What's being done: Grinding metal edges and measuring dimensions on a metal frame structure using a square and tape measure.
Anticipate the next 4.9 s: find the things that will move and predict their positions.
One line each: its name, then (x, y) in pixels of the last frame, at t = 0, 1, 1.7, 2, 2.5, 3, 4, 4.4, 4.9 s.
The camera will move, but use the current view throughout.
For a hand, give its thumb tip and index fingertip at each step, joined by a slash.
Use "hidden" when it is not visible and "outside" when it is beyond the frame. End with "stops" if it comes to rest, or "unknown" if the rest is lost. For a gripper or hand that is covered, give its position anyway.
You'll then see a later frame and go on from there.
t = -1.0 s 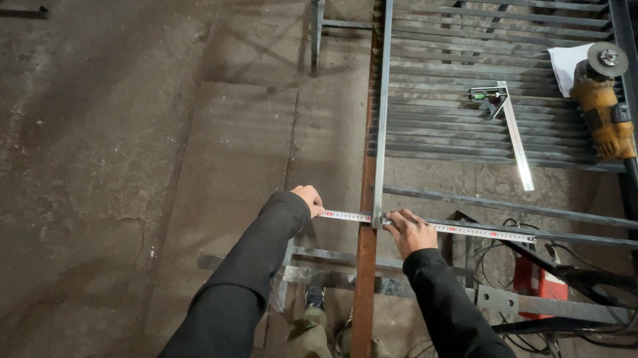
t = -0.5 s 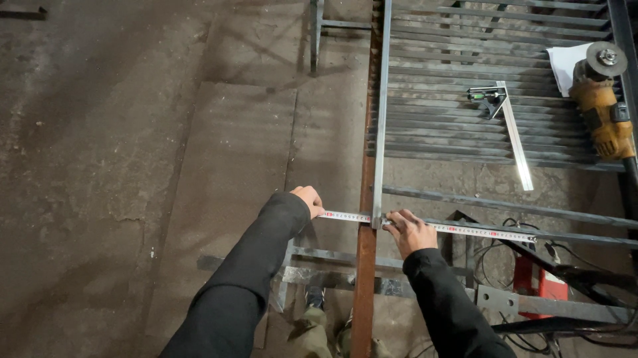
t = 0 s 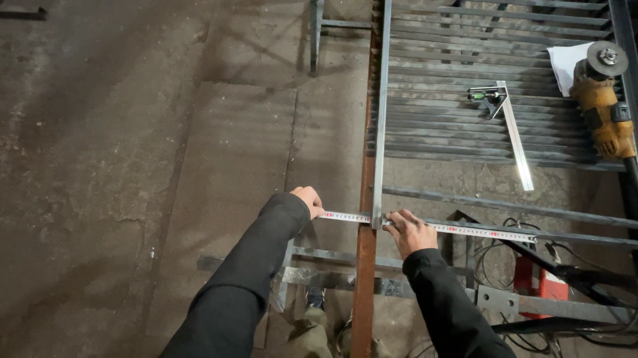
right hand: (386, 225)/(391, 217) (381, 239)/(378, 212) (389, 234)/(378, 212) (390, 234)/(379, 212) (392, 235)/(379, 213) (391, 235)/(378, 213) (401, 231)/(379, 213) stops

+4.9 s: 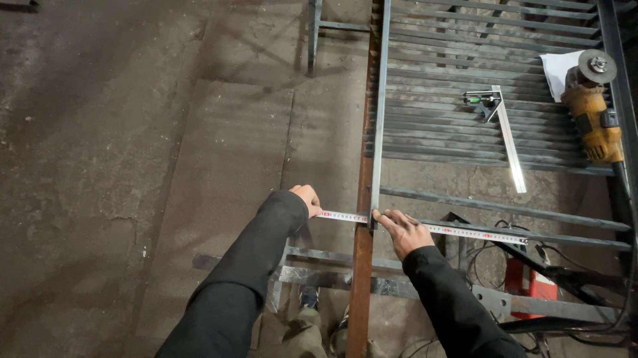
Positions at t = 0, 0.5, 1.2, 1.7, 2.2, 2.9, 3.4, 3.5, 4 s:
tape measure with white blade: (358, 219) (358, 219) (358, 219) (358, 219) (358, 218) (358, 218) (358, 225) (359, 230) (344, 269)
left hand: (319, 212)/(316, 210) (319, 212)/(317, 211) (318, 212)/(317, 211) (319, 213)/(316, 210) (319, 212)/(317, 210) (319, 213)/(317, 211) (319, 219)/(315, 217) (318, 225)/(313, 222) (275, 272)/(268, 276)
right hand: (398, 230)/(377, 212) (399, 229)/(377, 211) (397, 230)/(377, 211) (398, 229)/(377, 211) (399, 230)/(377, 211) (399, 229)/(377, 211) (390, 234)/(376, 211) (387, 239)/(377, 211) (383, 255)/(377, 212)

